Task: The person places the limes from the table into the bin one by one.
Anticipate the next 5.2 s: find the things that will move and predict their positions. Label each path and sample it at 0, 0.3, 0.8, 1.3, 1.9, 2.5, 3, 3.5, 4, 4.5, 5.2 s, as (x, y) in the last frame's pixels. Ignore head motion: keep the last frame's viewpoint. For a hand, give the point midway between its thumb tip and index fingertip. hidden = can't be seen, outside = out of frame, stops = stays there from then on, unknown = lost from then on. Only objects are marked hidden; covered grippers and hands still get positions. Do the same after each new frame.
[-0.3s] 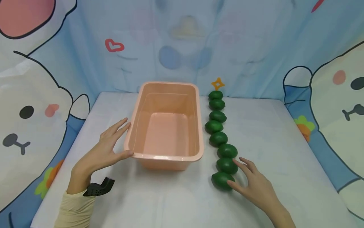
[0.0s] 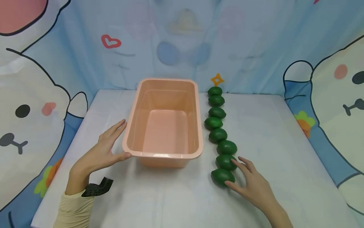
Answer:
green lime: (222, 177) (222, 177) (222, 177) (223, 177) (223, 177) (223, 176) (223, 177) (224, 178) (227, 176) (228, 165) (235, 151)
right hand: (237, 169) (235, 173) (232, 175) (232, 176) (232, 176) (232, 176) (232, 176) (233, 177) (237, 175) (239, 165) (245, 150)

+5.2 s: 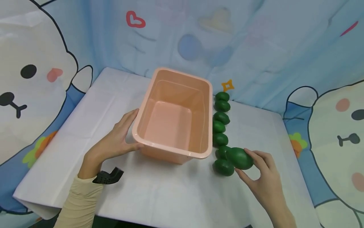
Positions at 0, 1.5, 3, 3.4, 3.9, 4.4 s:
green lime: (239, 158) (218, 143) (160, 133) stops
right hand: (249, 160) (231, 144) (234, 147) (243, 158) (243, 167) (240, 168)

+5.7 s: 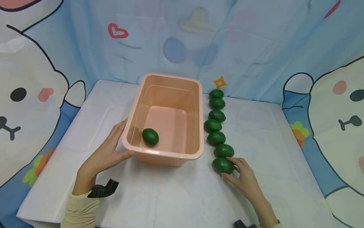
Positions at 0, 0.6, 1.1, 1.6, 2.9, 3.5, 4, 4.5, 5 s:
green lime: (223, 166) (224, 166) (225, 166) (229, 161) (219, 145) (214, 142) (209, 139) (206, 138) (197, 138)
right hand: (233, 164) (233, 165) (235, 165) (239, 161) (231, 147) (226, 143) (223, 140) (219, 139) (215, 139)

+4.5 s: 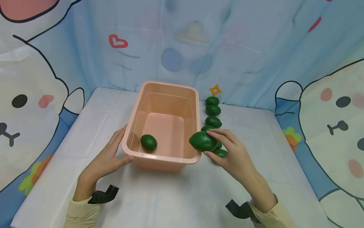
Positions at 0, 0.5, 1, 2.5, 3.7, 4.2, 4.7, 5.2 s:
green lime: (203, 141) (195, 141) (166, 149) stops
green lime: (221, 155) (221, 155) (221, 155) (221, 155) (222, 158) (223, 158) (223, 154) (217, 146)
right hand: (216, 143) (212, 143) (232, 149) (233, 156) (232, 157) (233, 158) (235, 153) (230, 146)

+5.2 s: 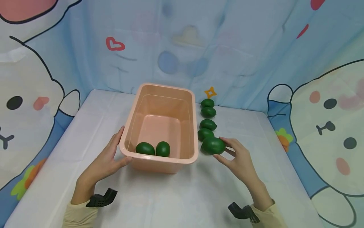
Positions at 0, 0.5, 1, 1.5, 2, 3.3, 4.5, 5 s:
green lime: (213, 146) (211, 143) (209, 141) (206, 139) (203, 138) (176, 154) stops
right hand: (225, 146) (223, 144) (222, 142) (219, 139) (217, 139) (226, 145) (225, 146) (223, 145)

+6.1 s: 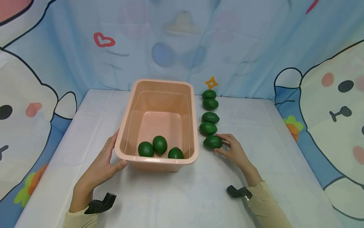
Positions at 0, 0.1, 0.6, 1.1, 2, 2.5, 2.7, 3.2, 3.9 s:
green lime: (213, 142) (213, 143) (213, 143) (216, 143) (227, 142) (232, 141) (232, 139) (230, 137) (216, 132)
right hand: (224, 142) (224, 142) (225, 143) (227, 143) (239, 142) (244, 141) (244, 140) (242, 137) (230, 133)

